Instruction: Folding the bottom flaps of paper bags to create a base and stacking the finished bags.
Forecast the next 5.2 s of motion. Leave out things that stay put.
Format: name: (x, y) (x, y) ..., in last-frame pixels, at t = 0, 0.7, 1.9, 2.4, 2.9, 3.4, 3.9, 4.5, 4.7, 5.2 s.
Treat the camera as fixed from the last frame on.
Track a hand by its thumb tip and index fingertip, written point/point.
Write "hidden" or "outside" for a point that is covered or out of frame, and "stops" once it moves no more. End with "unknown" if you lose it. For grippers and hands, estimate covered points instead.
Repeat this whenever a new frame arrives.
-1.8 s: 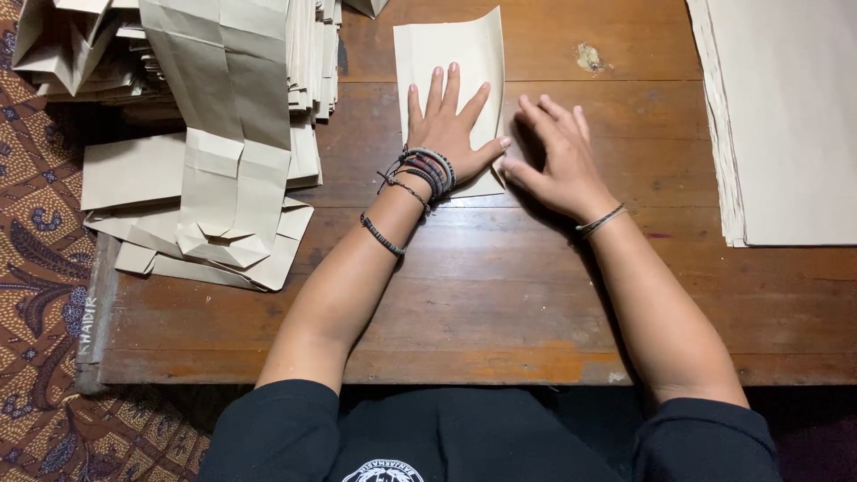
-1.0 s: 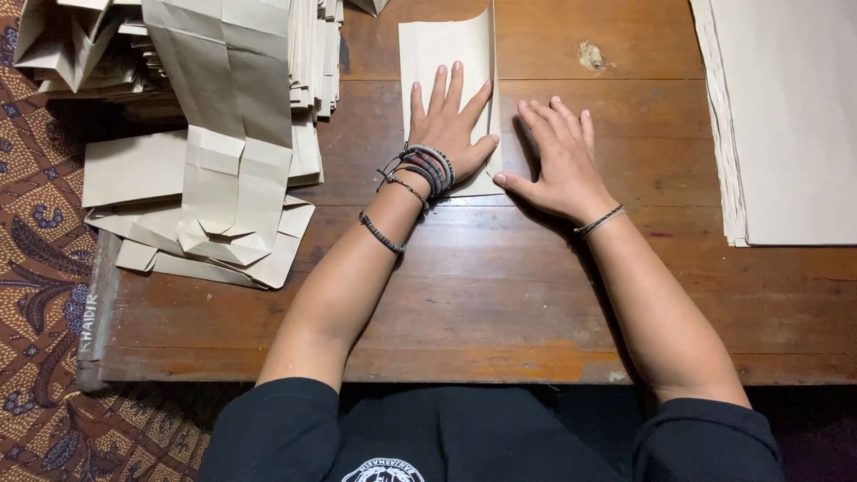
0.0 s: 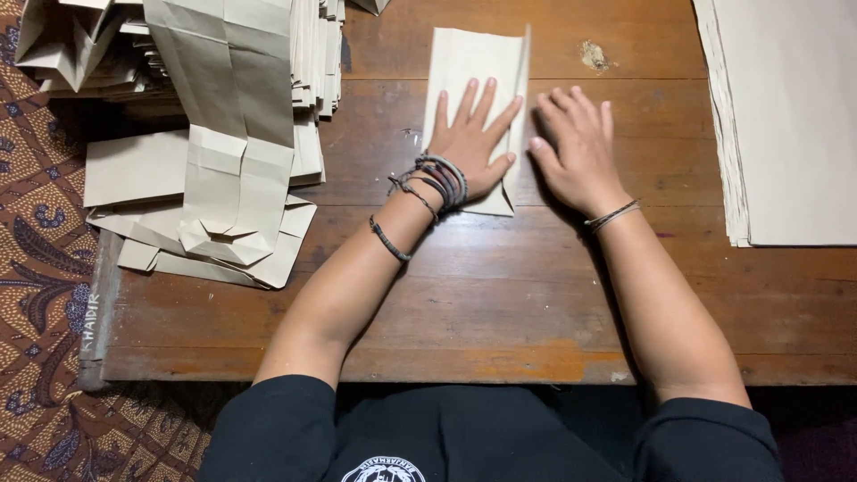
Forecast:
flat beige paper bag: (474, 120) (498, 137) (498, 138) (497, 138) (497, 138) (498, 137) (488, 112) stops
left hand: (517, 154)/(520, 97) (541, 174)/(544, 119) (535, 175)/(543, 122) (532, 175)/(540, 123) (530, 175)/(541, 122) (527, 173)/(542, 122) (520, 141)/(529, 90) stops
right hand: (534, 139)/(539, 97) (549, 128)/(546, 92) (553, 111)/(556, 76) (556, 93)/(554, 62) (558, 96)/(559, 59) (554, 98)/(556, 60) (534, 150)/(538, 107) (522, 174)/(537, 121) (518, 178)/(536, 121) (531, 170)/(539, 120)

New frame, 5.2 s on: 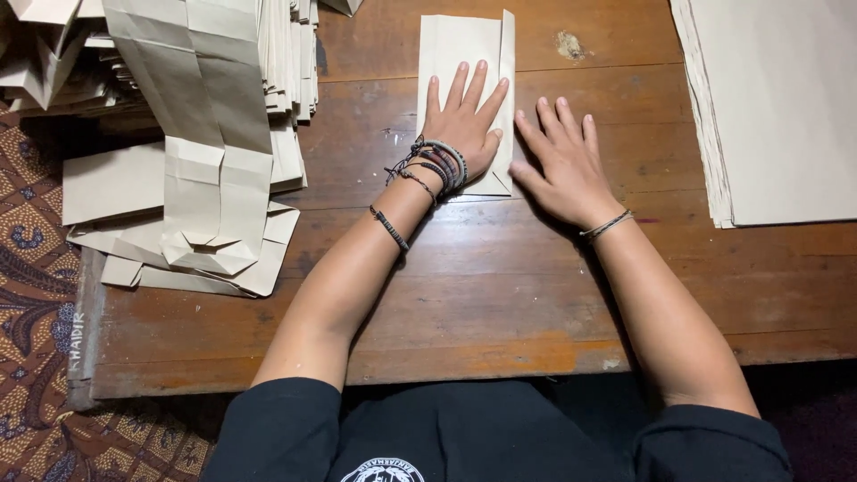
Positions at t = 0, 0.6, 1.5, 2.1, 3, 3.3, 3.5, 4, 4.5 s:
right hand: (511, 163)/(517, 113) (497, 153)/(505, 106) (499, 134)/(510, 94) (501, 83)/(509, 51) (503, 64)/(510, 28) (505, 49)/(513, 20) (525, 31)/(523, 14) (512, 110)/(507, 74) (510, 175)/(504, 133)

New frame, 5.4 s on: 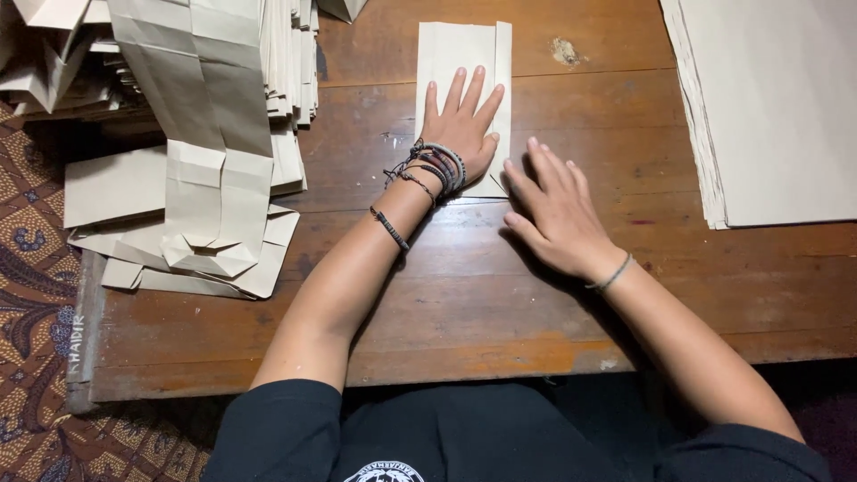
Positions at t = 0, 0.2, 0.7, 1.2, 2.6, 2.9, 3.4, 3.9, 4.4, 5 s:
flat beige paper bag: (463, 110) (463, 110) (463, 110) (462, 113) (463, 110) (462, 110) (461, 110) (498, 97) (493, 86) (501, 101)
left hand: (495, 133)/(500, 85) (495, 134)/(501, 85) (495, 136)/(499, 86) (495, 137)/(499, 88) (495, 135)/(498, 86) (495, 134)/(499, 85) (467, 100)/(461, 43) (434, 66)/(394, 31) (442, 81)/(400, 32) (447, 90)/(421, 35)
right hand: (506, 213)/(506, 161) (494, 219)/(489, 171) (497, 94)/(497, 61) (496, 59)/(500, 27) (478, 226)/(495, 166) (530, 137)/(527, 107) (483, 131)/(508, 99) (557, 101)/(555, 87) (564, 97)/(561, 81) (566, 78)/(539, 82)

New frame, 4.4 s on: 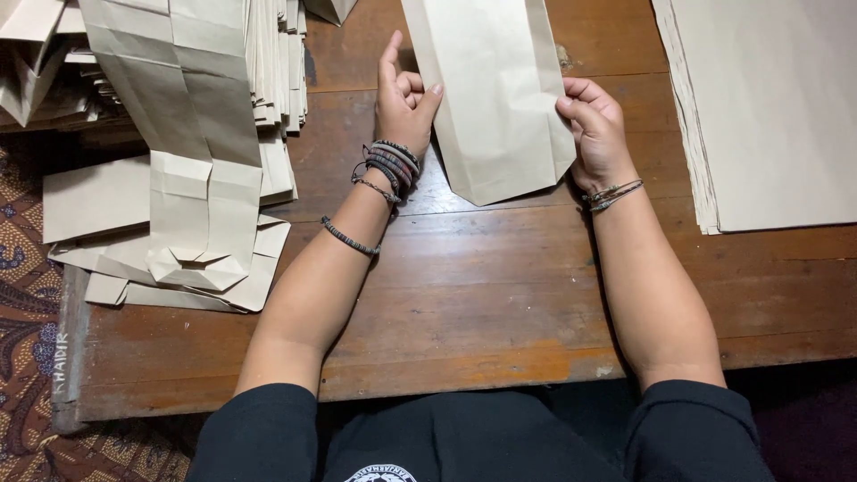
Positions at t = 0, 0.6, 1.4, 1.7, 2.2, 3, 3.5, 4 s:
flat beige paper bag: (487, 91) (497, 107) (470, 105) (466, 103) (513, 94) (507, 40) (518, 36) (511, 47)
left hand: (436, 85)/(392, 35) (441, 95)/(414, 39) (427, 91)/(398, 40) (420, 89)/(396, 34) (435, 82)/(414, 41) (452, 86)/(450, 99) (468, 90)/(457, 102) (453, 80)/(453, 97)
right hand: (560, 103)/(556, 86) (562, 85)/(535, 87) (527, 115)/(520, 104) (524, 113)/(533, 108) (543, 95)/(546, 98) (530, 63)/(530, 66) (477, 88)/(479, 99) (513, 70)/(495, 95)

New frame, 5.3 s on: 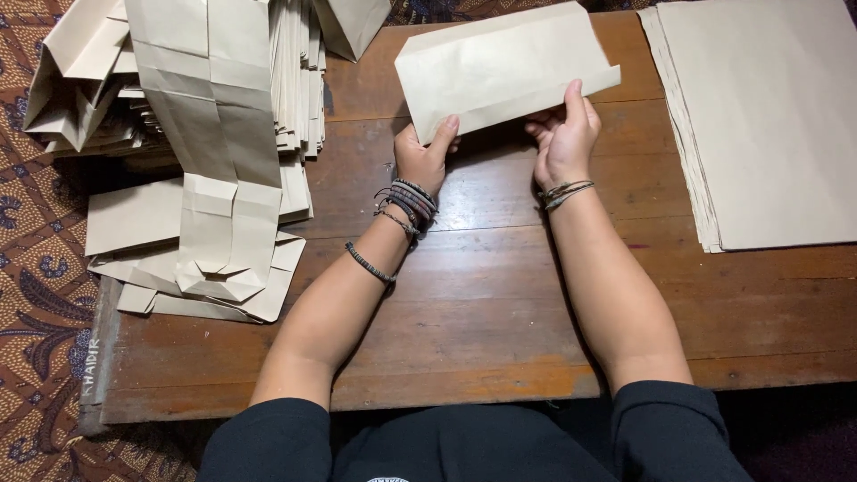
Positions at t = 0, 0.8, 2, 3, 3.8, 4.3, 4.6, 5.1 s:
flat beige paper bag: (505, 70) (511, 74) (534, 83) (533, 76) (539, 64) (596, 53) (577, 148) (566, 138)
left hand: (453, 119)/(456, 123) (457, 119)/(459, 127) (470, 126)/(480, 152) (470, 131)/(476, 144) (464, 121)/(468, 132) (417, 99)/(428, 98) (388, 95)/(401, 91) (507, 179)/(508, 144)
right hand: (577, 81)/(558, 92) (626, 78)/(599, 76) (469, 121)/(477, 134) (588, 72)/(579, 103) (653, 59)/(625, 52) (647, 36)/outside (450, 182)/(445, 142) (558, 126)/(571, 122)

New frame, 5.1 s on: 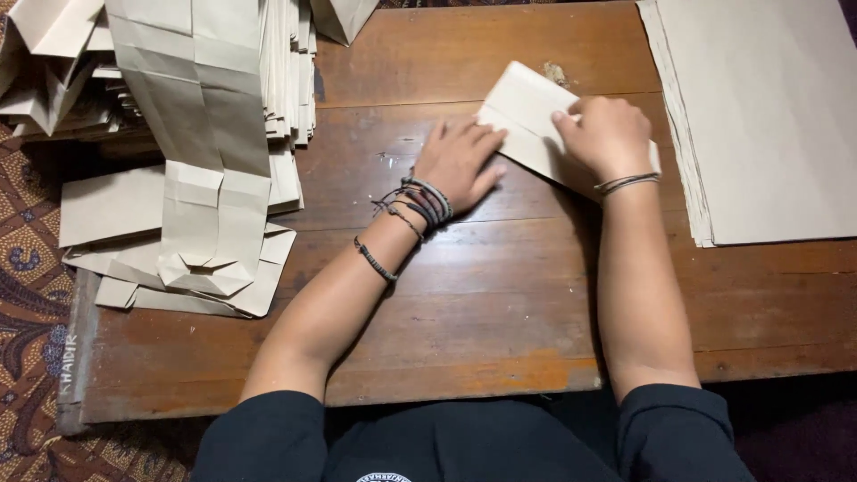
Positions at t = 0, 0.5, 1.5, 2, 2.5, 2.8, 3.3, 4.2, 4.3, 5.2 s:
flat beige paper bag: (565, 131) (491, 126) (483, 123) (477, 136) (470, 106) (463, 102) (483, 96) (489, 101) (491, 100) (499, 102)
left hand: (504, 172)/(506, 136) (476, 147)/(468, 105) (475, 153)/(455, 104) (460, 165)/(479, 121) (494, 165)/(487, 125) (458, 160)/(473, 125) (487, 155)/(473, 125) (493, 171)/(495, 153) (492, 174)/(498, 147) (493, 179)/(502, 132)
right hand: (556, 118)/(568, 114) (479, 145)/(476, 111) (504, 133)/(530, 95) (560, 116)/(565, 101) (524, 134)/(525, 105) (491, 157)/(495, 133) (494, 152)/(489, 137) (494, 163)/(496, 111) (497, 160)/(498, 110) (504, 118)/(522, 78)

